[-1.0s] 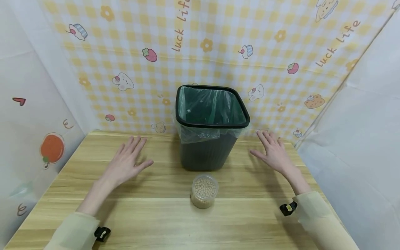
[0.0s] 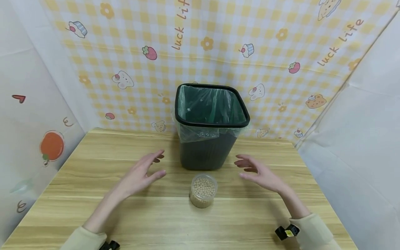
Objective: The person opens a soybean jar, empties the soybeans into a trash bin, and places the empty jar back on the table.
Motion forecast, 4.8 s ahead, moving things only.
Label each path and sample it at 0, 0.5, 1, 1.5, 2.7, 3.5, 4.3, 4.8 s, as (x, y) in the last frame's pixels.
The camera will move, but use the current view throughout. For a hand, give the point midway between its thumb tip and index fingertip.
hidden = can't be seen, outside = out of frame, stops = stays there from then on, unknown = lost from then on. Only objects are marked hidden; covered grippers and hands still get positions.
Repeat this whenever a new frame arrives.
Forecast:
clear plastic jar: (203, 192) (203, 192) (203, 192) (203, 192) (207, 190) (207, 178) (215, 176) (216, 202)
round clear plastic lid: (204, 186) (204, 186) (204, 186) (204, 186) (207, 182) (206, 173) (214, 169) (215, 183)
left hand: (161, 162) (173, 169) (187, 174) (199, 180) (209, 181) (209, 173) (208, 169) (210, 178)
right hand: (236, 166) (220, 178) (208, 184) (201, 191) (203, 187) (203, 177) (209, 174) (213, 190)

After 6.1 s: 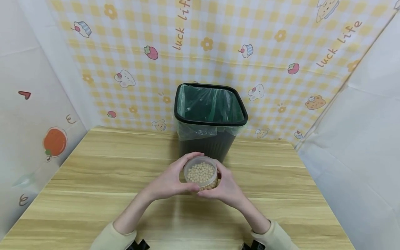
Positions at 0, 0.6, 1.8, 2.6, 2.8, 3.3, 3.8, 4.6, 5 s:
clear plastic jar: (204, 177) (203, 198) (203, 177) (202, 176) (202, 177) (215, 179) (237, 179) (269, 162) (279, 148)
round clear plastic lid: (201, 172) (203, 184) (200, 173) (194, 171) (188, 174) (176, 178) (170, 183) (171, 191) (172, 197)
left hand: (200, 172) (199, 179) (202, 173) (193, 169) (189, 171) (176, 176) (172, 182) (169, 190) (169, 195)
right hand: (197, 177) (199, 191) (197, 179) (195, 178) (195, 180) (211, 182) (233, 182) (265, 163) (276, 146)

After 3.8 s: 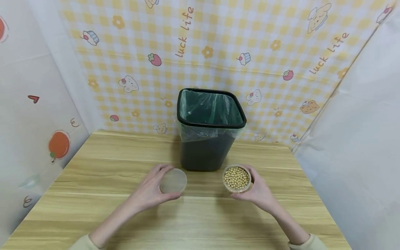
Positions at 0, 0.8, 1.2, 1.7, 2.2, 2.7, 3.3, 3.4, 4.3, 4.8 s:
clear plastic jar: (237, 178) (266, 162) (276, 149) (279, 132) (275, 113) (262, 100) (245, 94) (241, 92) (222, 92) (219, 94)
round clear plastic lid: (173, 183) (173, 191) (174, 197) (177, 201) stops
left hand: (174, 182) (172, 191) (172, 195) (175, 201) (175, 199) (171, 160) (172, 118) (173, 116) stops
right hand: (233, 182) (263, 163) (273, 146) (276, 129) (272, 109) (258, 94) (239, 88) (236, 88) (217, 89) (214, 94)

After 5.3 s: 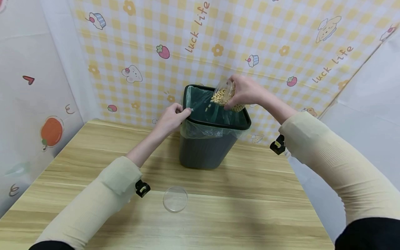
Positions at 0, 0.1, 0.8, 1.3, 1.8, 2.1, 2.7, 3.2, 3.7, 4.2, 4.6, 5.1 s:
clear plastic jar: (229, 95) (229, 95) (232, 97) (234, 96) (236, 95) (237, 95) (238, 95) (239, 94) (237, 93) (230, 89) (227, 86) (227, 85)
right hand: (224, 96) (223, 96) (224, 97) (227, 98) (229, 97) (230, 95) (232, 95) (234, 95) (232, 93) (226, 83) (222, 85) (223, 84)

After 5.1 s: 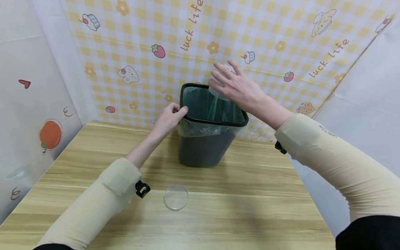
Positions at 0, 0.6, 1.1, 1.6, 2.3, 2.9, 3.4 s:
clear plastic jar: (223, 83) (251, 83) (271, 107) (263, 143) (227, 176) (211, 192) (211, 190)
right hand: (218, 82) (247, 84) (267, 105) (259, 142) (225, 177) (210, 193) (209, 193)

